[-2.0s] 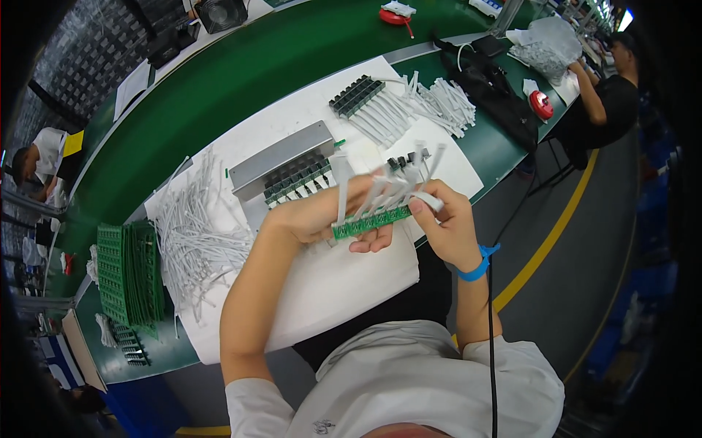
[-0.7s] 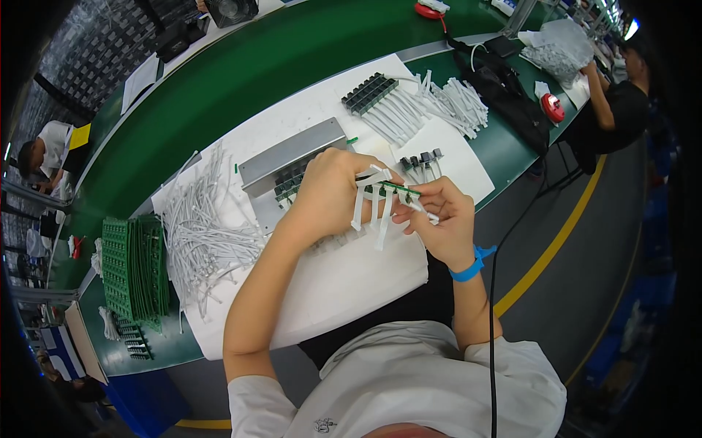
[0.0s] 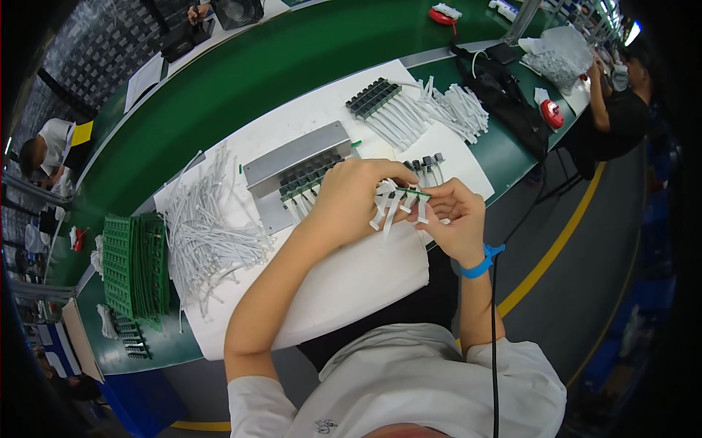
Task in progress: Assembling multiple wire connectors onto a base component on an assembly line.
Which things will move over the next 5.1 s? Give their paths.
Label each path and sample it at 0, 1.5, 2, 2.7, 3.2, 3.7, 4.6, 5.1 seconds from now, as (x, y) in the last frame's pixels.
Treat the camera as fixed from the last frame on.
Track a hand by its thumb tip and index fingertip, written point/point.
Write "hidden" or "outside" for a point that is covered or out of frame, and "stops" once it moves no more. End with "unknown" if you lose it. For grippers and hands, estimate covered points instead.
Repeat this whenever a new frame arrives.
green circuit board strip with white cables: (399, 196) (379, 171) (374, 163) (402, 194) (375, 167) (389, 175) (401, 193) (411, 203)
small connector board with white cable: hidden (423, 193) (425, 177) hidden hidden hidden hidden hidden
left hand: (400, 206)/(406, 185) (377, 178)/(380, 152) (367, 170)/(371, 150) (401, 204)/(409, 187) (384, 169)/(384, 148) (393, 179)/(396, 161) (407, 198)/(412, 173) (410, 214)/(414, 189)
right hand: (418, 205)/(421, 194) (432, 184)/(436, 173) (436, 170)/(428, 164) (418, 200)/(419, 189) (459, 168)/(454, 155) (453, 168)/(444, 160) (415, 196)/(414, 183) (414, 207)/(424, 194)

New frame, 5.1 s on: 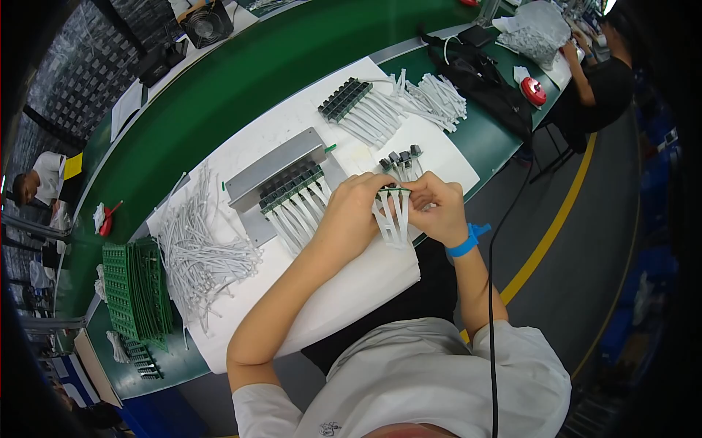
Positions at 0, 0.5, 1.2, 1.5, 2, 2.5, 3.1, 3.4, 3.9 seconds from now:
green circuit board strip with white cables: (393, 200) (369, 175) (370, 172) (381, 174) (393, 184) (386, 192) (370, 181) (369, 174) (390, 181)
small connector board with white cable: hidden (425, 185) (431, 157) (429, 157) hidden hidden hidden hidden hidden
small connector board with white cable: hidden hidden hidden hidden hidden hidden (408, 179) (429, 159) hidden
left hand: (392, 212)/(393, 186) (368, 187)/(367, 160) (365, 186)/(377, 157) (377, 183)/(383, 160) (389, 196)/(391, 176) (384, 203)/(382, 185) (372, 197)/(365, 174) (372, 186)/(372, 166) (381, 189)/(389, 157)
right hand: (396, 205)/(404, 190) (430, 177)/(427, 166) (435, 151)/(434, 135) (433, 152)/(435, 138) (408, 189)/(402, 172) (394, 201)/(395, 184) (412, 177)/(414, 163) (438, 150)/(429, 141) (406, 192)/(398, 169)

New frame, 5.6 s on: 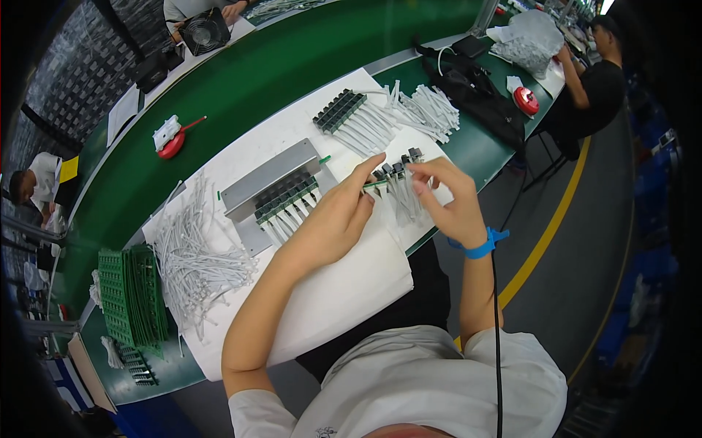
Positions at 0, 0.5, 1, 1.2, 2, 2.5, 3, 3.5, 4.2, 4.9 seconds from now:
green circuit board strip with white cables: (376, 189) (396, 212) (399, 225) (400, 224) (386, 205) (381, 192) (371, 190) hidden hidden hidden
green circuit board strip with white cables: (286, 197) (286, 197) (286, 197) (286, 197) (286, 197) (286, 197) (306, 191) (309, 185) (263, 183) (205, 167)
left hand: (363, 201)/(377, 160) (376, 215)/(398, 158) (380, 229)/(408, 177) (379, 228)/(407, 180) (367, 206)/(369, 169) (381, 208)/(359, 148) (310, 196)/(304, 184) (309, 193)/(303, 181) (256, 151)/(253, 136) (170, 141)/(163, 115)
right hand: (419, 185)/(413, 165) (404, 211)/(397, 187) (400, 222)/(396, 204) (400, 221)/(397, 206) (431, 167)/(417, 155) (410, 205)/(405, 193) (359, 230)/(354, 222) (362, 221)/(365, 194) (360, 232)/(354, 207) (341, 238)/(339, 223)

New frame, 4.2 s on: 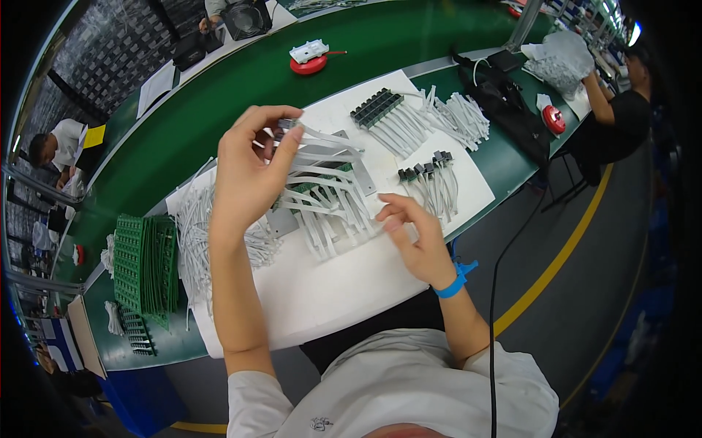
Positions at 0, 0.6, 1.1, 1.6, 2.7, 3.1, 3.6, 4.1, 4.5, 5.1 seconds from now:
green circuit board strip with white cables: (302, 164) (245, 142) (381, 177) (377, 193) (389, 199) (402, 209) (377, 194) (362, 171) (363, 169) (368, 175)
small connector board with white cable: hidden hidden hidden hidden hidden hidden (436, 225) (441, 173) hidden hidden
left hand: (297, 134)/(295, 120) (215, 113)/(208, 89) (365, 188)/(363, 180) (387, 204)/(389, 187) (390, 215)/(388, 199) (397, 220)/(396, 203) (387, 205)/(388, 186) (366, 178)/(373, 164) (369, 175)/(372, 161) (379, 183)/(377, 174)
right hand: (385, 224)/(382, 200) (365, 230)/(365, 215) (408, 202)/(411, 176) (404, 201)/(406, 188) (401, 211)/(406, 205) (404, 219)/(414, 207) (439, 217)/(442, 202) (448, 170)/(440, 164) (427, 183)/(436, 186) (436, 177)/(447, 179)

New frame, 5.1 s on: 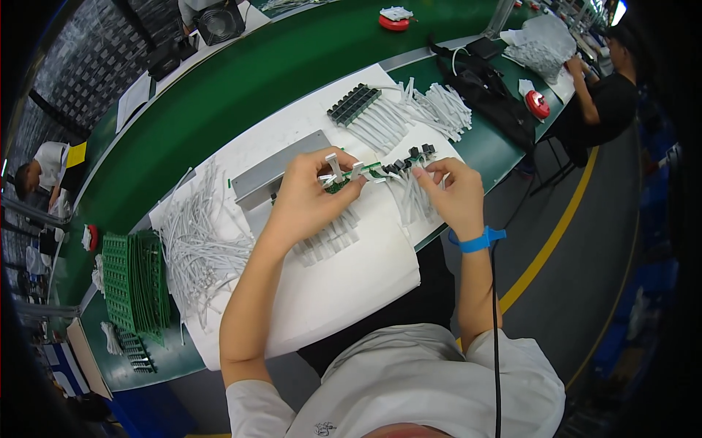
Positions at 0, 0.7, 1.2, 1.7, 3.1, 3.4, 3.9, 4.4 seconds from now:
green circuit board strip with white cables: (349, 175) (353, 175) (374, 188) (373, 195) (363, 182) (366, 185) (371, 194) (372, 198)
left hand: (361, 183)/(359, 173) (360, 180)/(355, 171) (373, 197)/(376, 185) (381, 201)/(379, 192) (369, 187)/(374, 171) (372, 195)/(374, 180) (377, 209)/(376, 190) (368, 201)/(364, 186)
right hand: (420, 172)/(431, 172) (434, 161)/(441, 165) (400, 196)/(398, 179) (395, 203)/(394, 192) (391, 191)/(391, 170) (389, 192)/(389, 180) (386, 206)/(389, 187) (383, 210)/(388, 197)

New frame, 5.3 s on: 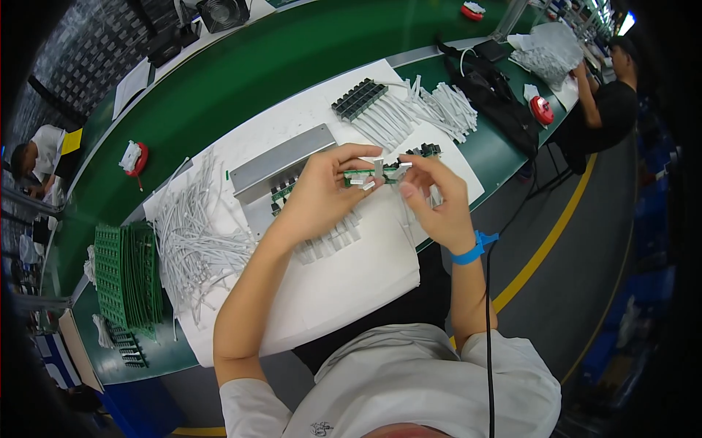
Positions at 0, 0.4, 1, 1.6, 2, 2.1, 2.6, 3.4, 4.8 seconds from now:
green circuit board strip with white cables: (374, 173) (381, 186) (380, 203) (356, 181) (364, 186) (366, 184) (388, 192) (393, 214) (389, 175)
small connector board with white cable: hidden hidden hidden (428, 180) (429, 162) (430, 163) hidden hidden hidden
left hand: (375, 183)/(380, 153) (378, 201)/(392, 182) (377, 217)/(376, 200) (345, 196)/(350, 165) (350, 198)/(358, 168) (350, 198)/(359, 169) (380, 203)/(391, 172) (382, 233)/(393, 187) (379, 181)/(372, 156)
right hand: (407, 187)/(404, 169) (395, 194)/(389, 180) (385, 209)/(390, 199) (435, 171)/(433, 160) (441, 156)/(432, 148) (443, 156)/(435, 149) (402, 200)/(403, 175) (397, 218)/(402, 205) (456, 167)/(457, 145)

